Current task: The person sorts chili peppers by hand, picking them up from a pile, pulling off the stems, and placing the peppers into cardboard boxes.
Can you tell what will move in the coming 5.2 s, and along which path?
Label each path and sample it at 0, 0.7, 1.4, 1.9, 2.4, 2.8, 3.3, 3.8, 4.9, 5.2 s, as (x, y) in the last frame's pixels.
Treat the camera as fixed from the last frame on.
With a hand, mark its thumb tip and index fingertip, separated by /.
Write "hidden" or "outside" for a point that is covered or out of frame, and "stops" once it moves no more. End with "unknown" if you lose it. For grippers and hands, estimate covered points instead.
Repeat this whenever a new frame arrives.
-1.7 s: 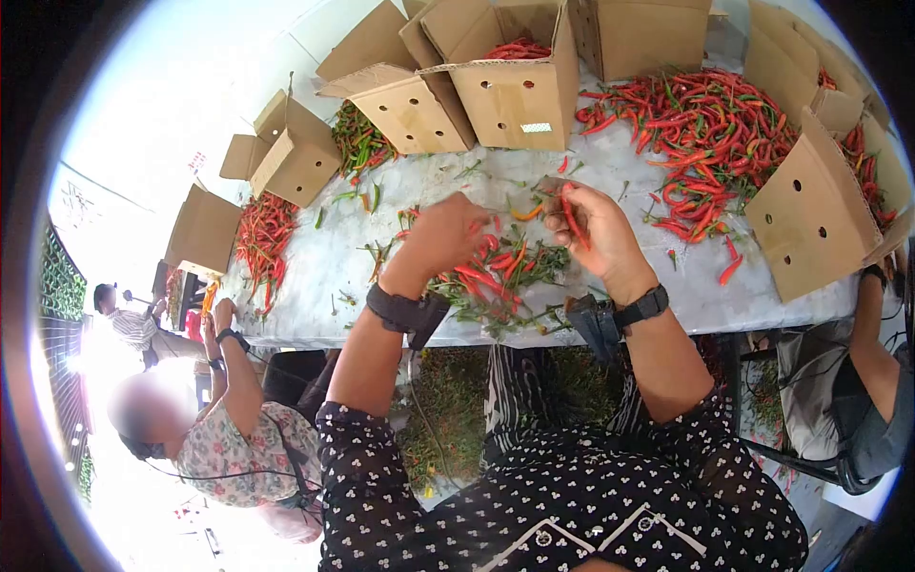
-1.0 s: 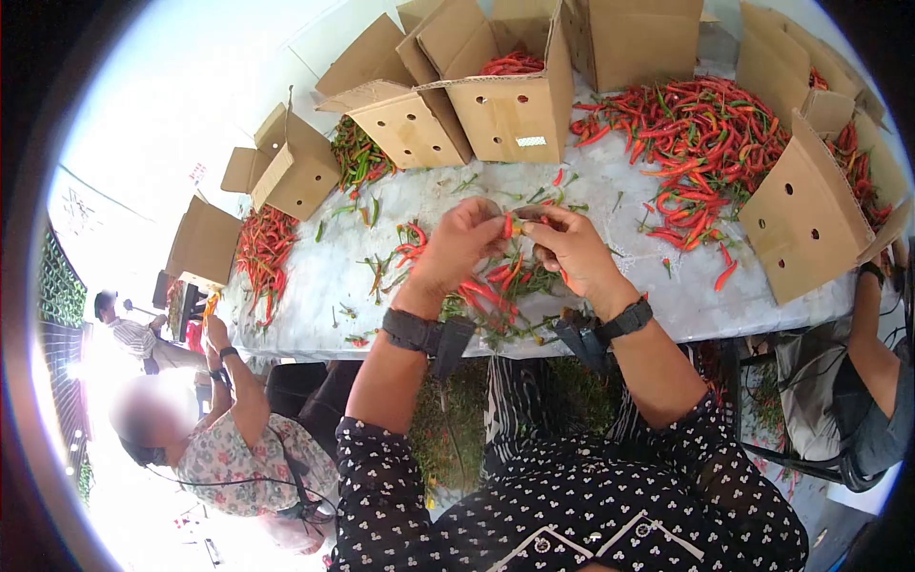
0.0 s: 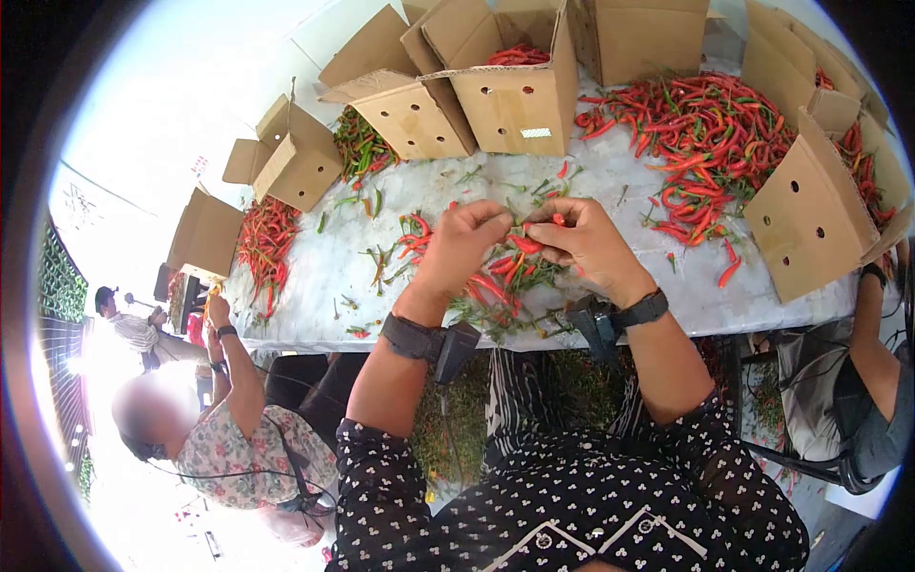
bunch of red chili peppers: (565, 240) (568, 241) (572, 239) (563, 246) (562, 247) (565, 233) (557, 231) (573, 220) (562, 222) (574, 223)
left hand: (509, 223)/(510, 224) (513, 240)/(504, 239) (496, 201)/(486, 211) (502, 258)/(501, 240) (528, 220)/(519, 225) (498, 239)/(483, 237) (514, 241)/(519, 236) (508, 280)/(498, 276) (512, 231)/(508, 224) (477, 236)/(475, 227)
right hand: (532, 225)/(530, 224) (544, 212)/(543, 216) (556, 207)/(549, 212) (541, 215)/(543, 223) (542, 209)/(541, 217) (555, 203)/(555, 207) (526, 225)/(530, 226) (568, 192)/(564, 203) (541, 216)/(541, 218) (570, 191)/(563, 206)

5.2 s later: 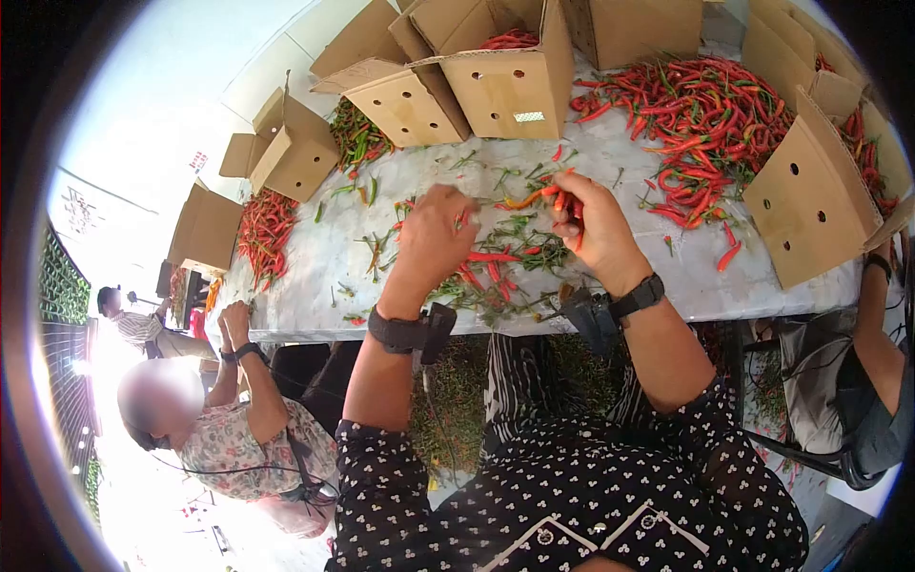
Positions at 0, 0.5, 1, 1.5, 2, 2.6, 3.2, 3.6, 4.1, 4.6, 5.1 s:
bunch of red chili peppers: (566, 204) (548, 225) (546, 206) (560, 211) (534, 220) (533, 212) (556, 213) (531, 225) (552, 212) (550, 217) (544, 221)
red chili pepper: (463, 219) (505, 197) (514, 211) hidden hidden hidden hidden hidden hidden hidden hidden
red chili pepper: hidden hidden hidden hidden hidden hidden hidden (484, 203) (530, 198) hidden hidden
left hand: (469, 220)/(467, 211) (491, 227)/(486, 213) (487, 222)/(492, 202) (484, 264)/(498, 251) (498, 234)/(496, 218) (476, 214)/(485, 215) (436, 244)/(442, 231) (476, 231)/(466, 224) (456, 204)/(445, 213) (468, 208)/(463, 203) (475, 182)/(478, 177)
right hand: (561, 172)/(555, 188) (526, 201)/(530, 212) (525, 197)/(529, 201) (555, 180)/(561, 199) (523, 203)/(530, 205) (509, 212)/(517, 208) (554, 181)/(554, 196) (517, 212)/(514, 211) (542, 188)/(542, 191) (544, 188)/(543, 197) (532, 198)/(534, 203)

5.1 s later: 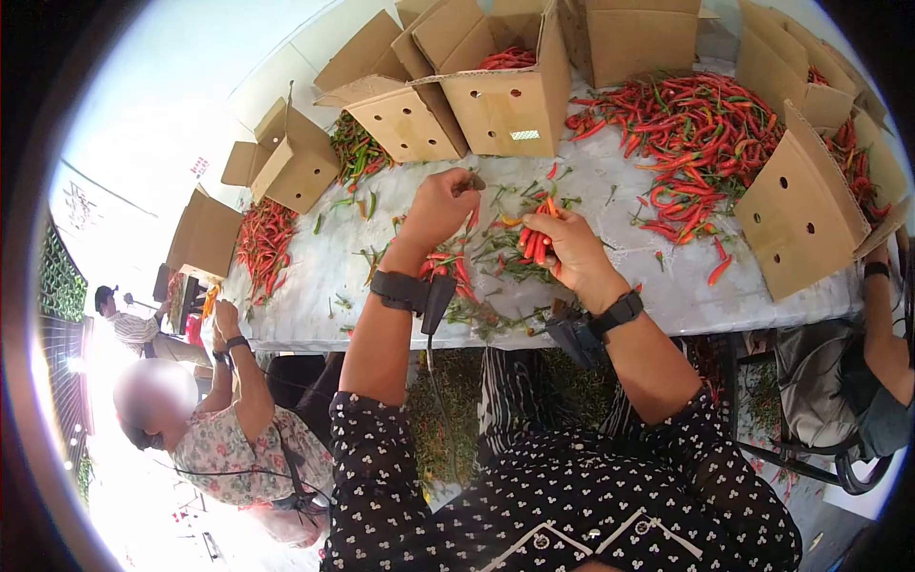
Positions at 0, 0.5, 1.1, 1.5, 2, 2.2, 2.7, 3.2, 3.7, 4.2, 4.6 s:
bunch of red chili peppers: (538, 237) (534, 240) (532, 234) (536, 240) (511, 261) (499, 278) (459, 23) hidden hidden hidden hidden
red chili pepper: (473, 216) (492, 227) (500, 231) (498, 239) hidden hidden hidden hidden hidden hidden hidden
red chili pepper: hidden hidden hidden hidden hidden hidden hidden hidden (434, 218) (499, 218) (484, 234)
left hand: (471, 198)/(475, 193) (498, 208)/(495, 207) (498, 223)/(489, 225) (496, 208)/(508, 209) (481, 230)/(482, 245) (460, 246)/(466, 261) (397, 279)/(397, 284) (409, 277)/(405, 278) (432, 222)/(432, 217) (489, 232)/(486, 228) (473, 246)/(467, 244)
right hand: (526, 215)/(528, 220) (517, 222)/(518, 222) (515, 219)/(517, 218) (523, 217)/(519, 221) (491, 259)/(491, 254) (481, 283)/(479, 270) (429, 12)/(446, 19) (437, 171)/(439, 176) (508, 209)/(503, 215) (518, 206)/(513, 213) (503, 223)/(511, 220)

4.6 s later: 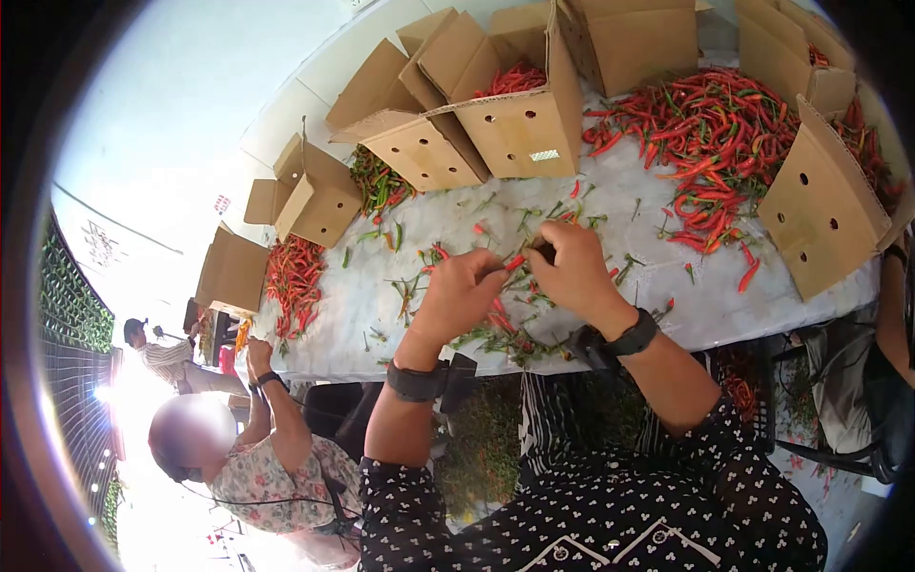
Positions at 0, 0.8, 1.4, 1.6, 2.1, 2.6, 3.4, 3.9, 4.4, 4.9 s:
small bunch of red chili peppers: hidden (555, 265) (535, 262) (525, 263) (548, 269) (540, 267) (553, 262) (549, 277) (551, 283) (544, 254)
left hand: (503, 278)/(497, 275) (497, 275)/(485, 269) (511, 243)/(505, 243) (502, 244)/(501, 260) (479, 287)/(476, 278) (502, 244)/(498, 244) (474, 287)/(476, 264) (471, 292)/(473, 278) (485, 270)/(480, 268) (524, 279)/(513, 283)
right hand: (531, 252)/(539, 247) (541, 237)/(539, 249) (517, 268)/(516, 264) (517, 272)/(514, 270) (530, 243)/(527, 252) (513, 267)/(514, 262) (547, 228)/(540, 239) (523, 256)/(525, 257) (527, 243)/(530, 255) (520, 255)/(520, 252)

